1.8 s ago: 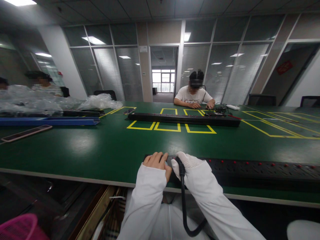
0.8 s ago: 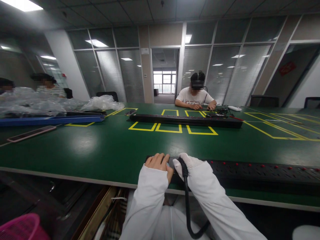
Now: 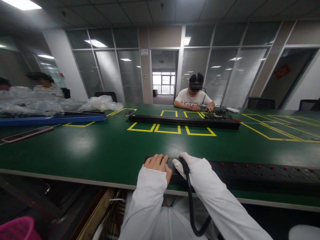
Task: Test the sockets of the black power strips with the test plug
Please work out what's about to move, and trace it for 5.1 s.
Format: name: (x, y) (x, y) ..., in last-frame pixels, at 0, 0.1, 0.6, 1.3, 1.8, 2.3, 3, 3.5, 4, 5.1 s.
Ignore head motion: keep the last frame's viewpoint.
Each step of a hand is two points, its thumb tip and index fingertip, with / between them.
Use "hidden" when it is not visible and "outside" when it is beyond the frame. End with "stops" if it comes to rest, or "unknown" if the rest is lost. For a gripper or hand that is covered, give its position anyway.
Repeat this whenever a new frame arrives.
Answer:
black power strip: (237, 175) (237, 175) (237, 175) (237, 175) (239, 175) (228, 177) stops
test plug with black cable: (183, 164) (184, 163) (191, 158) (195, 160) (195, 159) (181, 160) (178, 165) (177, 167) stops
left hand: (164, 165)/(168, 155) (164, 166)/(168, 155) (164, 165)/(168, 155) (197, 179)/(183, 155) (197, 179)/(182, 160) (180, 179)/(170, 159) (167, 162)/(169, 157) (168, 165)/(170, 157) (176, 178)/(169, 157) (176, 179)/(170, 157)
right hand: (176, 162)/(182, 157) (176, 161)/(182, 157) (184, 153)/(185, 151) (189, 159)/(192, 156) (187, 158)/(190, 156) (176, 161)/(180, 157) (176, 160)/(178, 161) (171, 164)/(178, 160) (170, 169)/(177, 162) (170, 169)/(178, 162)

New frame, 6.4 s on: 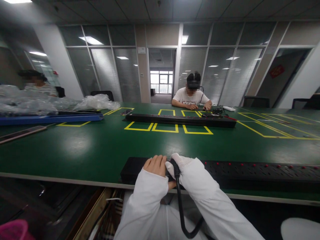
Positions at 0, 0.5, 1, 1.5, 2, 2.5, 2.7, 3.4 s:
test plug with black cable: (174, 166) (175, 165) (176, 161) (179, 161) (195, 159) (197, 161) stops
left hand: (176, 178)/(166, 157) (177, 178)/(167, 158) (179, 178)/(167, 157) (182, 178)/(167, 156) (183, 178)/(167, 156) (183, 178)/(167, 156) (188, 179)/(172, 155) (194, 181)/(178, 158)
right hand: (168, 162)/(174, 162) (168, 163)/(173, 161) (168, 163)/(173, 161) (170, 160)/(173, 157) (190, 152)/(188, 154) (194, 156)/(193, 158) stops

